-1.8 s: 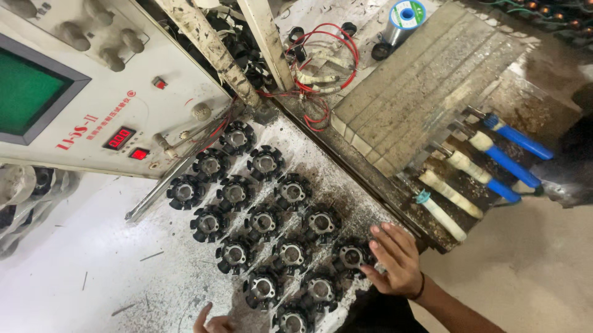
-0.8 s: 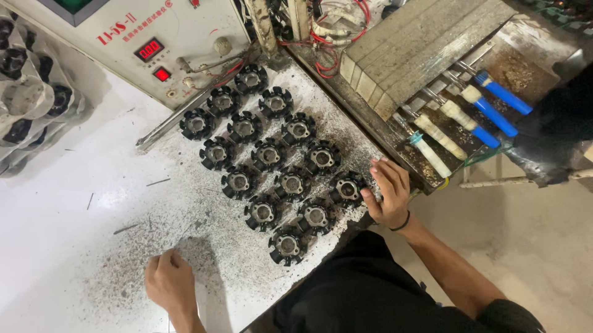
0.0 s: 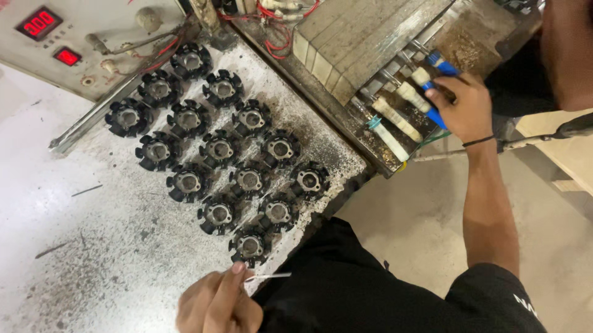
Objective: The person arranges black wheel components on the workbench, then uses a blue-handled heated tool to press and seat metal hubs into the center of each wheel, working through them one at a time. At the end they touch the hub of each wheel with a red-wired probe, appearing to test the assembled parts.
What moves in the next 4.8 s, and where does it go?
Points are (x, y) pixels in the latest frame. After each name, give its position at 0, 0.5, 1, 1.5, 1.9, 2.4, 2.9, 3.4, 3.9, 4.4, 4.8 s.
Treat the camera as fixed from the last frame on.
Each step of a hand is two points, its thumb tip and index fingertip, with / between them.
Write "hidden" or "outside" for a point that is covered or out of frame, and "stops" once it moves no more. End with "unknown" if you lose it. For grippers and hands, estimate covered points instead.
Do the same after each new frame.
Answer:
blue-handled soldering iron: (447, 68) (476, 102) (354, 188) (336, 188) (409, 192) (391, 207) (383, 209) (390, 183) (370, 164) (361, 159) (344, 148)
thin solder wire: (258, 277) (302, 239) (332, 215) (340, 209) (300, 231) (253, 257) (258, 262) (249, 251) (240, 241) hidden hidden
left hand: (243, 259)/(250, 250) (340, 229)/(348, 210) (350, 209)/(357, 201) (335, 213)/(342, 206) (296, 202)/(297, 187) (300, 211)/(299, 199) (308, 216)/(307, 202) (274, 215)/(274, 198) (277, 187)/(277, 171) (283, 179)/(284, 168) (282, 183)/(278, 167)
right hand: (433, 94)/(441, 82) (476, 123)/(489, 119) (357, 196)/(372, 184) (357, 215)/(343, 166) (420, 199)/(411, 184) (399, 213)/(396, 200) (378, 214)/(382, 198) (387, 185)/(387, 174) (371, 164)/(371, 156) (357, 159)/(360, 149) (337, 151)/(339, 139)

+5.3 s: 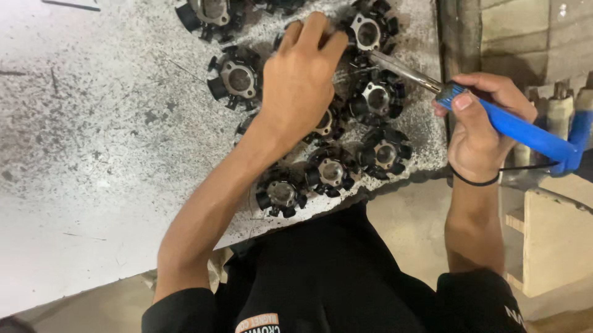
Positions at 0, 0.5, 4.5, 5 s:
blue-handled soldering iron: (468, 103) (467, 85) outside outside
left hand: (327, 49)/(348, 34) (340, 65)/(348, 59) unknown
right hand: (468, 97)/(463, 88) (464, 80)/(463, 73) outside outside

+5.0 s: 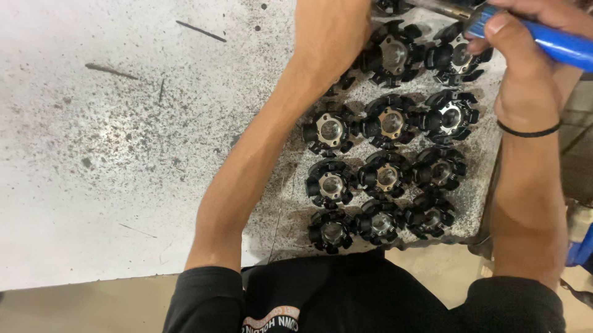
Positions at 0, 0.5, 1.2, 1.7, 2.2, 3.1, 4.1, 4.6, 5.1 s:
blue-handled soldering iron: (500, 24) outside (481, 114) (479, 93) (467, 190) (461, 191) (439, 249) (442, 248) (430, 277)
thin solder wire: (275, 236) (275, 229) (274, 217) (275, 217) (272, 234) (272, 234) hidden hidden hidden
left hand: (359, 8)/(363, 1) outside (355, 75)/(370, 63) (364, 76)/(382, 58) (344, 140)/(364, 127) (358, 143)/(376, 127) (347, 191)/(362, 180) (346, 192)/(365, 178) (341, 230)/(355, 221)
right hand: (500, 31)/(496, 19) (526, 6)/(509, 4) (475, 110)/(478, 99) (478, 91)/(480, 81) (462, 187)/(472, 173) (445, 184)/(457, 165) (440, 254)/(443, 233) (424, 245)/(441, 225) (431, 282)/(433, 268)

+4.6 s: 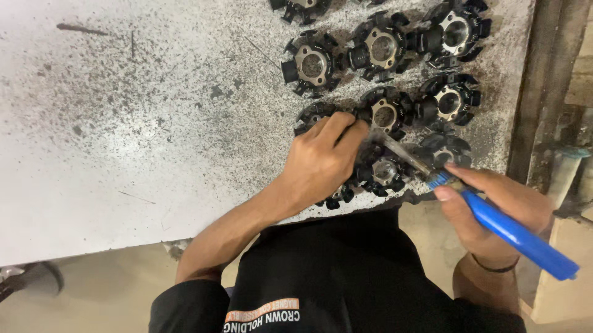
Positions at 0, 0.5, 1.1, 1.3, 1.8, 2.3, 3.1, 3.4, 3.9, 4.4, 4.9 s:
blue-handled soldering iron: (459, 191) (452, 234) (447, 239) (478, 235) (419, 247) (410, 249) (417, 198) (407, 196) (433, 134) (434, 111) (428, 95)
left hand: (345, 142)/(364, 122) (345, 186)/(358, 173) (359, 187)/(372, 174) (325, 182)/(332, 173) (301, 205)/(313, 192) (317, 208)/(326, 194) (308, 157)/(312, 144) (318, 158)/(323, 141) (271, 107)/(278, 84) (305, 89)/(310, 76) (308, 90)/(312, 74)
right hand: (437, 190)/(457, 167) (453, 239)/(456, 223) (431, 235)/(445, 219) (471, 231)/(469, 218) (414, 248)/(420, 229) (396, 252)/(404, 228) (406, 202)/(422, 177) (391, 200)/(407, 181) (428, 139)/(452, 116) (423, 114)/(441, 97) (421, 102)/(436, 87)

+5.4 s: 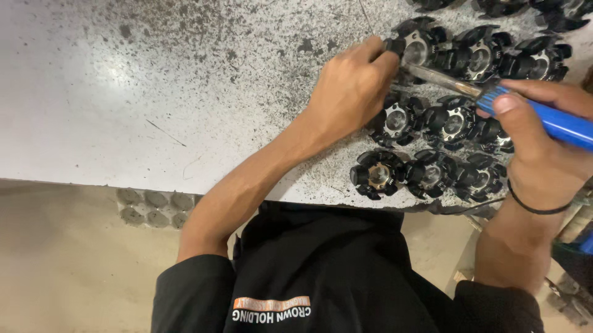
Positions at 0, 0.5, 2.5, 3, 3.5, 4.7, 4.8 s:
blue-handled soldering iron: (510, 104) (532, 52) outside outside outside outside outside
thin solder wire: hidden (277, 162) hidden hidden (271, 137) stops
left hand: (393, 69)/(392, 63) outside unknown
right hand: (505, 100)/(511, 94) (531, 57)/(544, 36) outside outside outside outside outside

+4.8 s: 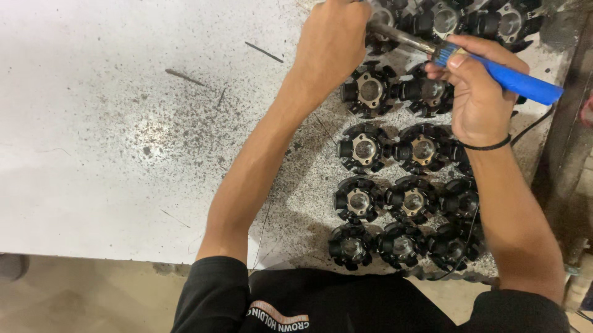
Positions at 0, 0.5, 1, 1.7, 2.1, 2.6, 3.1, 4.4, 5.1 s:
blue-handled soldering iron: (460, 58) (461, 55) (489, 77) (466, 74) (459, 72) (458, 63) (495, 94) (453, 115) (450, 113)
thin solder wire: (268, 213) (269, 217) (263, 212) (261, 225) (263, 226) (265, 227) (261, 219) (264, 221) (265, 223)
left hand: (355, 27)/(360, 23) (352, 29)/(363, 13) (343, 26)/(349, 18) (354, 24)/(359, 17) (358, 25)/(362, 18) (362, 26)/(368, 13) (337, 73)/(343, 67) (348, 78)/(351, 76) (349, 76)/(353, 71)
right hand: (462, 59)/(454, 48) (462, 58)/(455, 43) (492, 77)/(488, 59) (461, 79)/(462, 59) (462, 68)/(460, 55) (449, 64)/(452, 48) (488, 92)/(484, 77) (451, 112)/(446, 100) (447, 117)/(442, 103)

